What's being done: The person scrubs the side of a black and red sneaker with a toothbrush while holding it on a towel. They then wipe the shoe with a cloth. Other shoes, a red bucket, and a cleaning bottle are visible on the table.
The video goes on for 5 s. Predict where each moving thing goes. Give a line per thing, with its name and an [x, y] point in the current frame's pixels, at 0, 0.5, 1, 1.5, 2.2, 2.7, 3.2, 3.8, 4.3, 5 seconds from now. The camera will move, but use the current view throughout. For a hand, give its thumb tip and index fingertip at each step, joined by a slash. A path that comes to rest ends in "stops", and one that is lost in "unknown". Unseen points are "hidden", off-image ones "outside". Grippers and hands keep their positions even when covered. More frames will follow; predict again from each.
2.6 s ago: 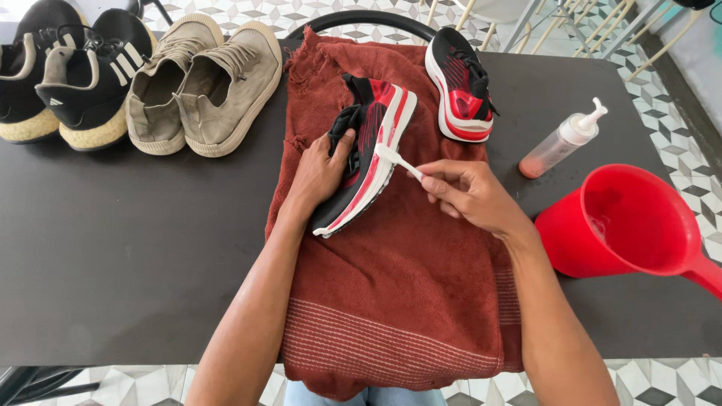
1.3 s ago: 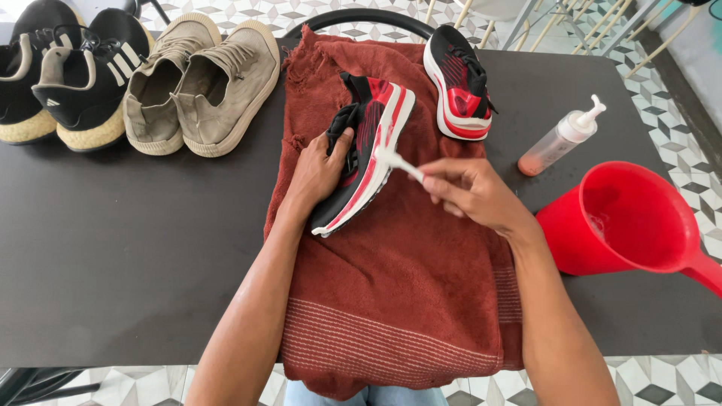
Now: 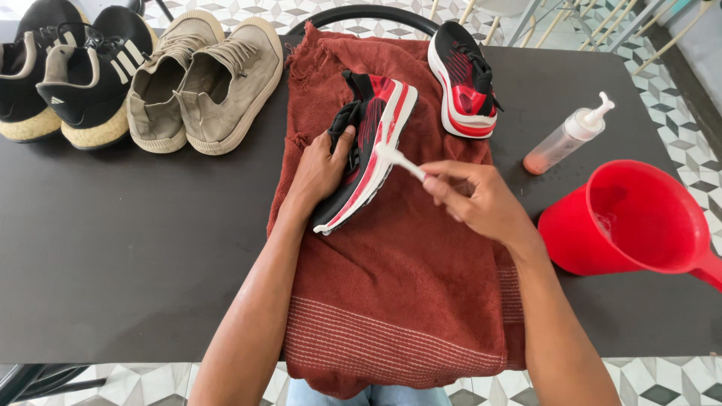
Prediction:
white and pink toothbrush: [415, 170] [421, 167] [406, 194] [407, 184] [403, 190] [416, 162] [410, 180] [412, 176] [412, 175] [415, 161]
right hand: [424, 193]/[410, 178] [431, 180]/[420, 167] [418, 200]/[405, 186] [416, 199]/[405, 190] [414, 202]/[403, 191] [426, 176]/[414, 166] [422, 186]/[410, 176] [422, 195]/[408, 187] [423, 189]/[412, 181] [428, 167]/[420, 160]

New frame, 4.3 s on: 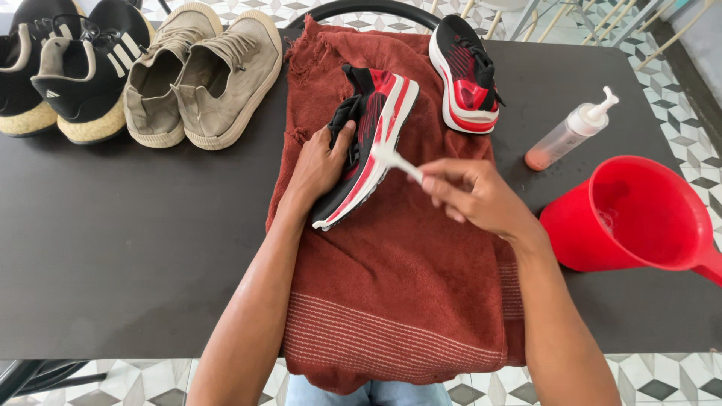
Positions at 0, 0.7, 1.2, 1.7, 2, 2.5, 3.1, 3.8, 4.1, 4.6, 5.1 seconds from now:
white and pink toothbrush: [413, 171] [416, 158] [416, 158] [420, 155] [411, 180] [390, 215] [388, 219] [385, 219] [389, 211] [379, 226] [386, 217]
right hand: [424, 186]/[412, 178] [429, 164]/[421, 156] [428, 163]/[418, 158] [427, 169]/[417, 165] [419, 196]/[407, 186] [403, 216]/[386, 208] [391, 234]/[375, 227] [393, 224]/[379, 217] [398, 218]/[381, 211] [388, 231]/[374, 225] [395, 228]/[379, 221]

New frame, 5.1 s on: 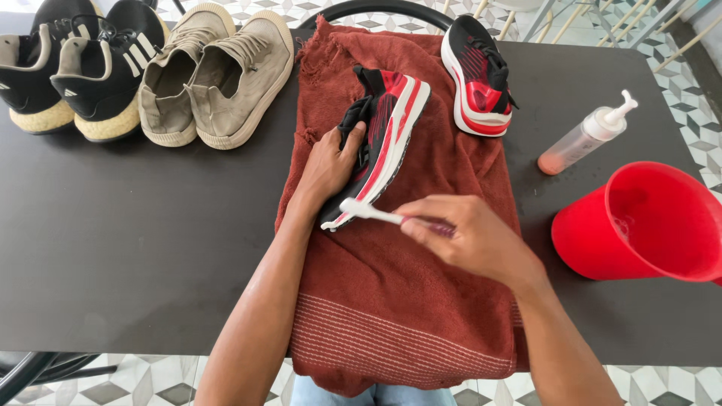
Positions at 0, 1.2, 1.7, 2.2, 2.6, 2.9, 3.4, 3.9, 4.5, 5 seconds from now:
white and pink toothbrush: [395, 219] [394, 217] [403, 211] [391, 221] [392, 221] [408, 204] [418, 199] [433, 153] [423, 169] [424, 176]
right hand: [405, 230]/[388, 222] [404, 226]/[389, 219] [411, 218]/[397, 211] [402, 228]/[387, 221] [405, 227]/[390, 221] [419, 218]/[406, 212] [436, 199]/[423, 189] [439, 171]/[426, 165] [436, 169]/[424, 165] [434, 175]/[421, 171]

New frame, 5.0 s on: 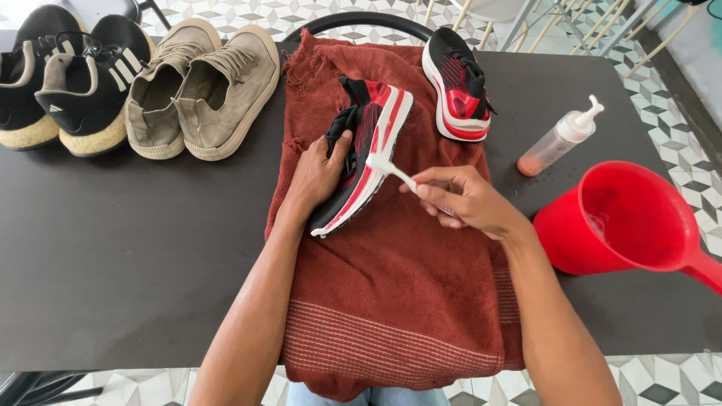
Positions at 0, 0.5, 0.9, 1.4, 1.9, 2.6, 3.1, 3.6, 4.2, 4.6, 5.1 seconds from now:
white and pink toothbrush: [408, 180] [408, 180] [414, 162] [414, 162] [410, 167] [393, 211] [383, 229] [384, 234] [394, 231] [397, 225] [394, 231]
right hand: [418, 180]/[405, 176] [416, 183]/[404, 179] [424, 174]/[415, 167] [427, 168]/[418, 161] [420, 169]/[410, 164] [408, 212]/[390, 201] [391, 238]/[374, 232] [390, 237]/[374, 235] [397, 229]/[386, 228] [395, 234]/[383, 234] [396, 238]/[383, 239]

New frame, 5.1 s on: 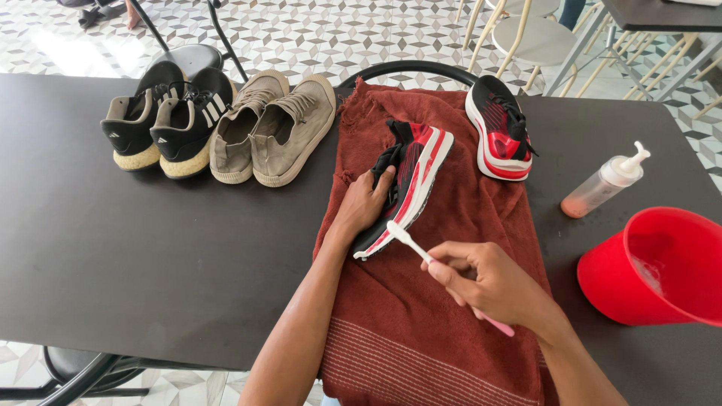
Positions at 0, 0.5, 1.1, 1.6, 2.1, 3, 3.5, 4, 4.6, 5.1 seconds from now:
white and pink toothbrush: [433, 262] [440, 254] [429, 268] [432, 258] [411, 275] [404, 286] [398, 289] [398, 287] [404, 282] [394, 293]
right hand: [435, 268]/[422, 268] [442, 250]/[428, 254] [427, 271]/[430, 289] [431, 254]/[431, 272] [402, 285]/[407, 300] [402, 283]/[406, 296] [394, 290]/[398, 299] [396, 287]/[401, 298] [400, 286]/[404, 300] [392, 294]/[394, 305]

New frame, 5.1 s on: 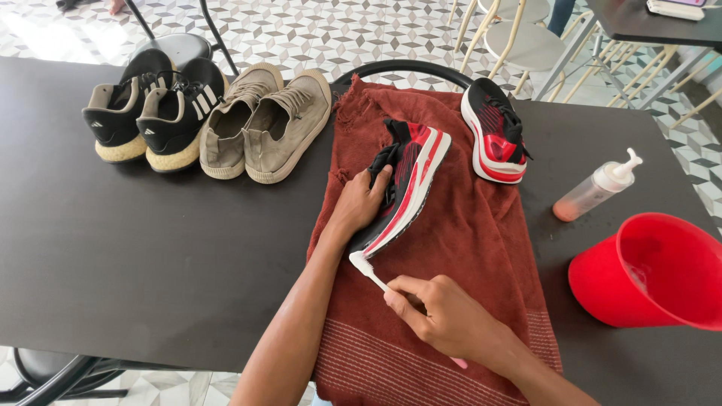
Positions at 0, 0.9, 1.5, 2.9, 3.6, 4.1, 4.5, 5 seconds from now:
white and pink toothbrush: [390, 293] [404, 278] [399, 280] [443, 265] [461, 223] [464, 211] [462, 211] [460, 226]
left hand: [389, 167]/[372, 192] [388, 167]/[372, 193] [390, 166]/[371, 192] [388, 168]/[384, 190] stops
right hand: [389, 295]/[390, 306] [396, 288]/[404, 308] [391, 290]/[397, 307] [440, 256]/[424, 268] [456, 206]/[442, 217] [458, 200]/[443, 207] [455, 204]/[442, 212] [456, 209]/[442, 218]

